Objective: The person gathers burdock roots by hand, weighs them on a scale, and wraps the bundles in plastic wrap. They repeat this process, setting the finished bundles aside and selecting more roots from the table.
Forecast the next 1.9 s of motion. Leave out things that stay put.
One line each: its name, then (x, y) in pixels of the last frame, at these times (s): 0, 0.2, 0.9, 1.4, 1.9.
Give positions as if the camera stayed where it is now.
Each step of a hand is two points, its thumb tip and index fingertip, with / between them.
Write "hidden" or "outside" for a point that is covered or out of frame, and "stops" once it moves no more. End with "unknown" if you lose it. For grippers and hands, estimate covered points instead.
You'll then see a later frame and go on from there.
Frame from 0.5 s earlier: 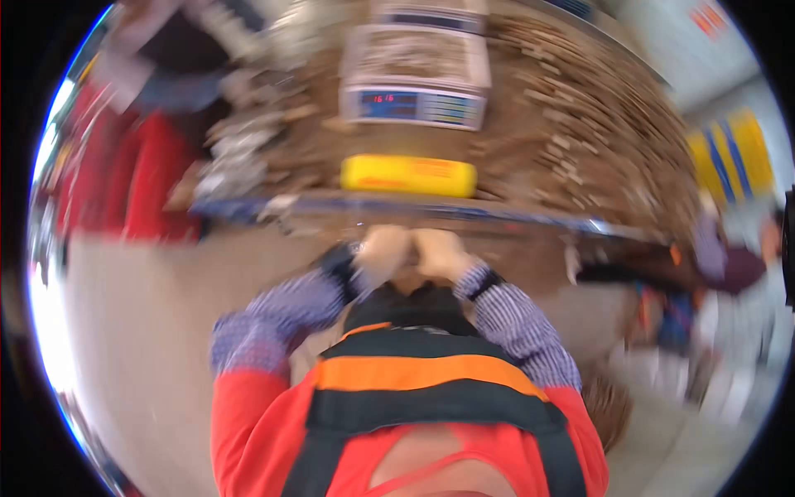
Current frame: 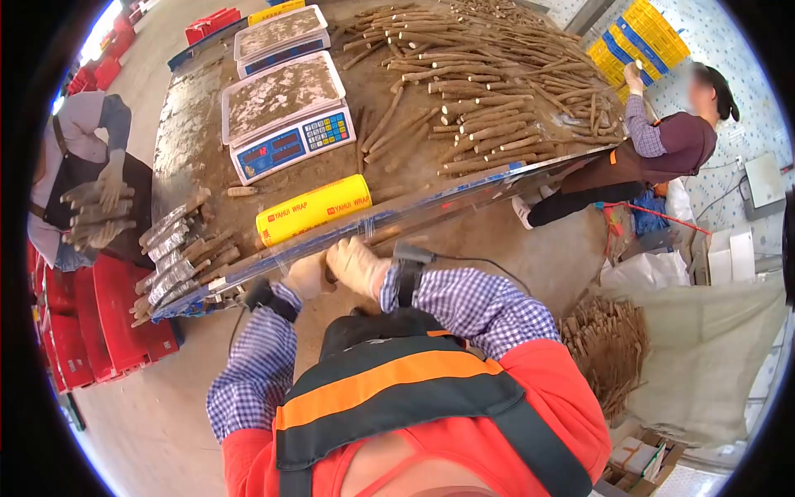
bundle of burdock roots: (330, 265) (337, 266) (332, 269) (344, 269) (417, 242)
left hand: (338, 289)/(332, 266) (331, 277)/(327, 263) (329, 295)/(322, 272) (335, 256)/(351, 227) (424, 271)/(406, 219)
right hand: (345, 268)/(339, 253) (353, 277)/(345, 256) (340, 263)/(337, 254) (350, 273)/(345, 264) (422, 243)/(418, 238)

